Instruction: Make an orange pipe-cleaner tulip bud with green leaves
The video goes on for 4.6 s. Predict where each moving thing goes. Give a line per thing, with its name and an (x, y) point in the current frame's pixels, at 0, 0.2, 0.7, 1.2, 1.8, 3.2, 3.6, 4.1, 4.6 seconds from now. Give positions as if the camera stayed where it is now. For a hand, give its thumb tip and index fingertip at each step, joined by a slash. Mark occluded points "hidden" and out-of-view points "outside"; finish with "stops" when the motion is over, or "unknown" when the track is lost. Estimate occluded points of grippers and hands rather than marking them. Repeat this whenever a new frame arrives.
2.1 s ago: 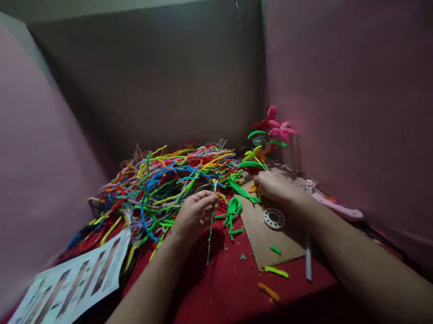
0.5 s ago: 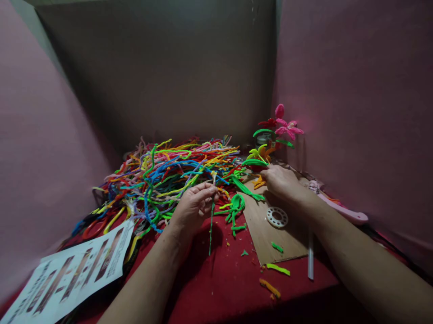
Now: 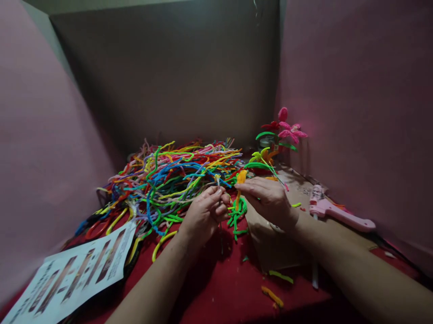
green stem with yellow stamen tip: (219, 209) (220, 209) (222, 214) (223, 214) (223, 212) (210, 206) (198, 203) (197, 201) (201, 202)
pink hot glue gun: (325, 207) (325, 207) (325, 207) (325, 207) (325, 207) (322, 189) (268, 149) (259, 180) (251, 186)
orange pipe-cleaner petal: (241, 178) (235, 180) (242, 194) (243, 196) (243, 195) (229, 184) (209, 174) (211, 177) (215, 178)
left hand: (226, 191)/(226, 193) (234, 196)/(233, 200) (241, 203)/(235, 209) (243, 203)/(238, 207) (244, 202)/(239, 206) (228, 194)/(225, 196) (213, 185)/(208, 185) (213, 185)/(211, 188) (216, 187)/(215, 190)
right hand: (244, 192)/(233, 191) (240, 198)/(226, 194) (242, 183)/(241, 188) (242, 189)/(243, 188) (241, 187)/(246, 188) (320, 197)/(308, 187) (273, 155)/(262, 153) (263, 185)/(258, 203) (250, 192)/(258, 212)

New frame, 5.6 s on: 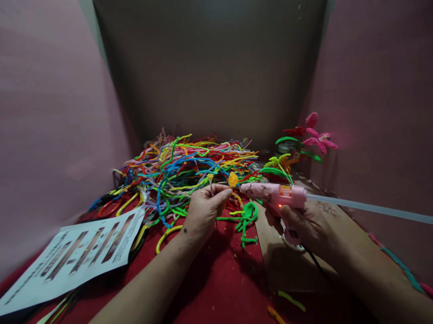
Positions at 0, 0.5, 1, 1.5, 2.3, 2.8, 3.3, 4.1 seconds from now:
green stem with yellow stamen tip: (214, 202) (215, 202) (214, 202) (214, 203) (206, 197) (210, 202) stops
pink hot glue gun: (279, 196) (279, 196) (279, 196) (279, 196) (317, 217) (332, 225) (330, 218) (325, 203)
right hand: (274, 205)/(280, 225) (277, 206)/(277, 225) (277, 208)/(278, 225) (277, 208)/(271, 220) unknown

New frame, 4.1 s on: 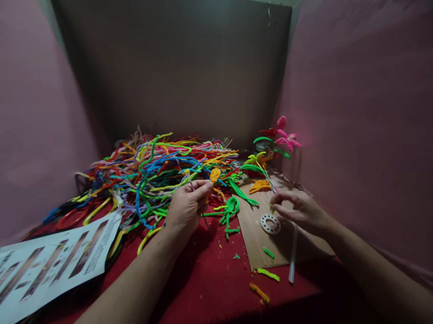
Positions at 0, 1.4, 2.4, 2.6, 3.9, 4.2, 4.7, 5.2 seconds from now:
green stem with yellow stamen tip: (196, 200) (196, 202) (212, 201) (214, 205) (236, 199) (236, 199) (235, 200) (233, 202)
orange pipe-cleaner petal: (214, 175) (215, 176) (242, 187) (248, 183) (250, 195) (250, 194) (250, 194) (250, 198)
left hand: (215, 184)/(211, 186) (215, 184)/(211, 186) (226, 191)/(228, 194) (223, 186)/(226, 194) (236, 202)/(238, 218) (238, 202)/(240, 216) (237, 203)/(244, 212) (234, 208)/(237, 209)
right hand: (272, 208)/(269, 213) (299, 198)/(291, 193) (241, 189)/(239, 184) (247, 186)/(246, 182) (243, 198)/(242, 195) (243, 197)/(242, 194) (243, 198)/(243, 195) (241, 203)/(243, 199)

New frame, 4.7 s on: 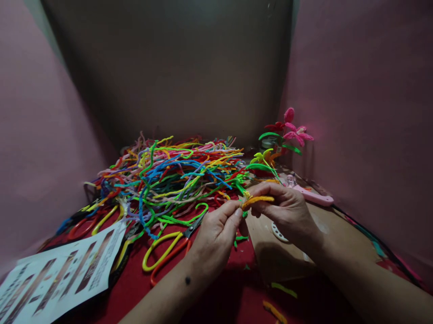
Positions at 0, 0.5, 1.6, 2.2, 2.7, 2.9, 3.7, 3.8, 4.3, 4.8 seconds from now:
green stem with yellow stamen tip: (242, 207) (240, 207) (227, 232) (223, 256) (226, 257) (228, 231) (215, 244) (219, 246) (224, 248) (233, 228)
orange pipe-cleaner petal: (258, 200) (258, 203) (237, 188) (233, 187) (241, 190) (225, 184) (217, 180) (223, 184) (234, 189) (252, 198)
orange pipe-cleaner petal: hidden hidden hidden hidden hidden hidden (263, 186) (259, 190) (253, 201) (263, 220)
left hand: (244, 210)/(253, 220) (241, 215)/(244, 215) (233, 200)/(241, 216) (229, 203)/(241, 218) (235, 206)/(238, 234) (228, 197)/(233, 208) (223, 193)/(228, 201) (228, 196)/(235, 202) (236, 202)/(241, 207) (244, 209)/(238, 212)
right hand: (250, 204)/(250, 201) (249, 210)/(250, 206) (251, 208)/(252, 202) (249, 208)/(240, 208) (250, 205)/(242, 207) (263, 185)/(256, 191) (269, 180)/(264, 181) (266, 183)/(259, 183) (261, 196)/(250, 194) (253, 206)/(251, 191)

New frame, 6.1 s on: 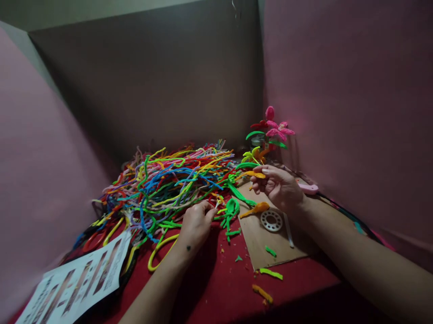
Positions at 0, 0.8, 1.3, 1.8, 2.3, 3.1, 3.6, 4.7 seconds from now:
green stem with yellow stamen tip: (214, 212) (210, 243) (210, 249) stops
orange pipe-cleaner petal: (256, 175) (242, 189) (243, 188) (248, 203) (245, 202) (242, 202) (238, 202) (249, 172)
left hand: (218, 207)/(217, 215) (214, 215)/(212, 215) (209, 207)/(208, 212) (242, 201)/(241, 217) (242, 213)/(242, 214) (244, 211)/(240, 199) (242, 207)/(246, 208) (242, 203)/(245, 202)
right hand: (262, 173)/(258, 171) (252, 195)/(244, 197) (251, 193)/(248, 186) (257, 203)/(245, 190) (249, 201)/(242, 193) (245, 199)/(243, 192) (246, 191)/(243, 192) (256, 182)/(257, 189)

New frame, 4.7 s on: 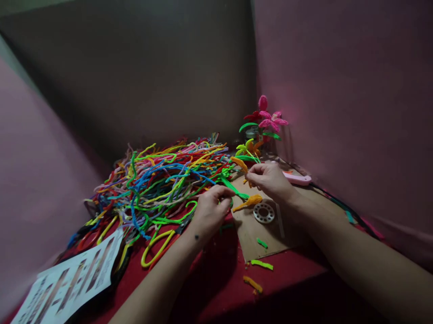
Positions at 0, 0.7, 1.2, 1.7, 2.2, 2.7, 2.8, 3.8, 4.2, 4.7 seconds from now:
pink hot glue gun: (290, 178) (290, 178) (290, 178) (290, 178) (269, 175) (271, 173) (272, 171) (213, 175) stops
orange pipe-cleaner petal: (241, 166) (243, 169) (244, 178) (243, 186) stops
orange pipe-cleaner petal: (253, 201) (248, 190) (230, 184) (226, 181) (217, 179) (214, 184) (213, 184) (200, 176) (205, 176) (204, 178)
left hand: (233, 198)/(237, 196) (244, 201)/(244, 200) (231, 195)/(227, 196) (229, 193)/(225, 194) (225, 189)/(221, 191) (227, 190)/(228, 189) (226, 189)/(227, 189) (208, 182)/(209, 192) (212, 184)/(210, 193) (211, 184)/(210, 192)
right hand: (248, 175)/(249, 182) (253, 180)/(252, 186) (252, 185)/(254, 186) (257, 176)/(256, 179) (277, 174)/(275, 171) (288, 179)/(280, 165) (288, 176)/(281, 164) (242, 183)/(241, 185) stops

